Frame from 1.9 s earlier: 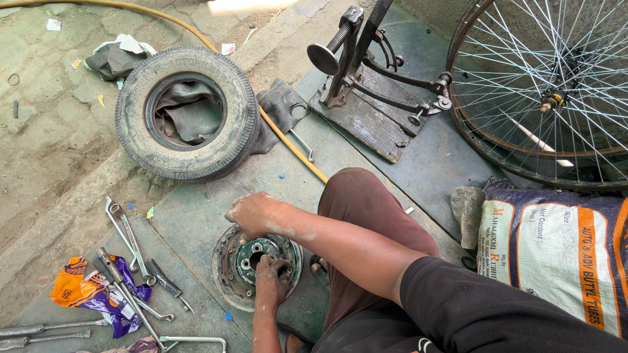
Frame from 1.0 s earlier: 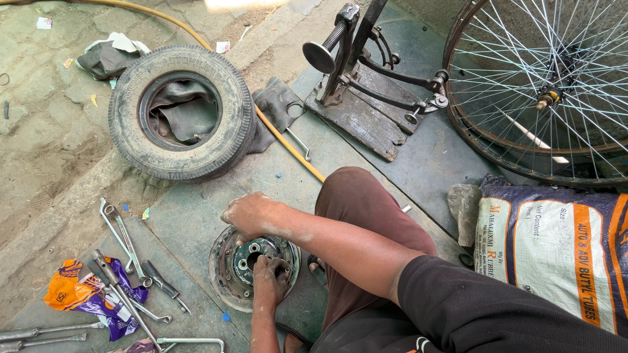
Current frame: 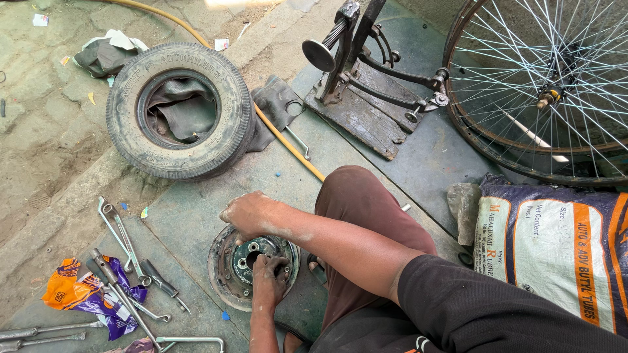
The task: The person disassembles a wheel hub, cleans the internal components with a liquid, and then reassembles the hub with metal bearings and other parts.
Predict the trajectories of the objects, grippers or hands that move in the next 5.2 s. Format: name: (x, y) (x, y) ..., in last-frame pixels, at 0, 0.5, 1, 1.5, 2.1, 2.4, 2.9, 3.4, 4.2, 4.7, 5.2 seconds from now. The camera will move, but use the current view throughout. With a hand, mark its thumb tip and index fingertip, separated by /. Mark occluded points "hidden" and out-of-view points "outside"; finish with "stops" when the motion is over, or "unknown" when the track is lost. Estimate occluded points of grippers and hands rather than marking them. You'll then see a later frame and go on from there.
left hand: (285, 273)/(286, 264) (284, 272)/(288, 263) (283, 271)/(287, 263) (284, 273)/(286, 263) (284, 274)/(288, 264) (284, 275)/(287, 265) (282, 259)/(273, 248) (287, 252)/(280, 239) (285, 254)/(280, 243) (291, 259)/(284, 243) (304, 268)/(290, 274)

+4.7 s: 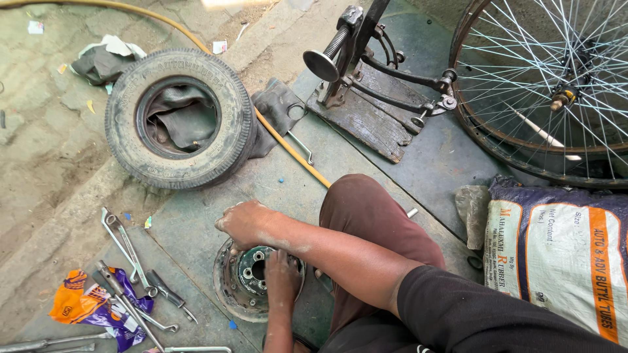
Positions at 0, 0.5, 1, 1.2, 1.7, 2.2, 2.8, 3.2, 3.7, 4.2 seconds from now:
left hand: (294, 262)/(287, 246) (307, 271)/(293, 277) (303, 270)/(290, 259) (304, 271)/(290, 262) (300, 298)/(276, 288) (299, 298)/(273, 282) (298, 299)/(273, 285) (258, 298)/(241, 294) (252, 298)/(238, 298) (253, 299)/(242, 295)

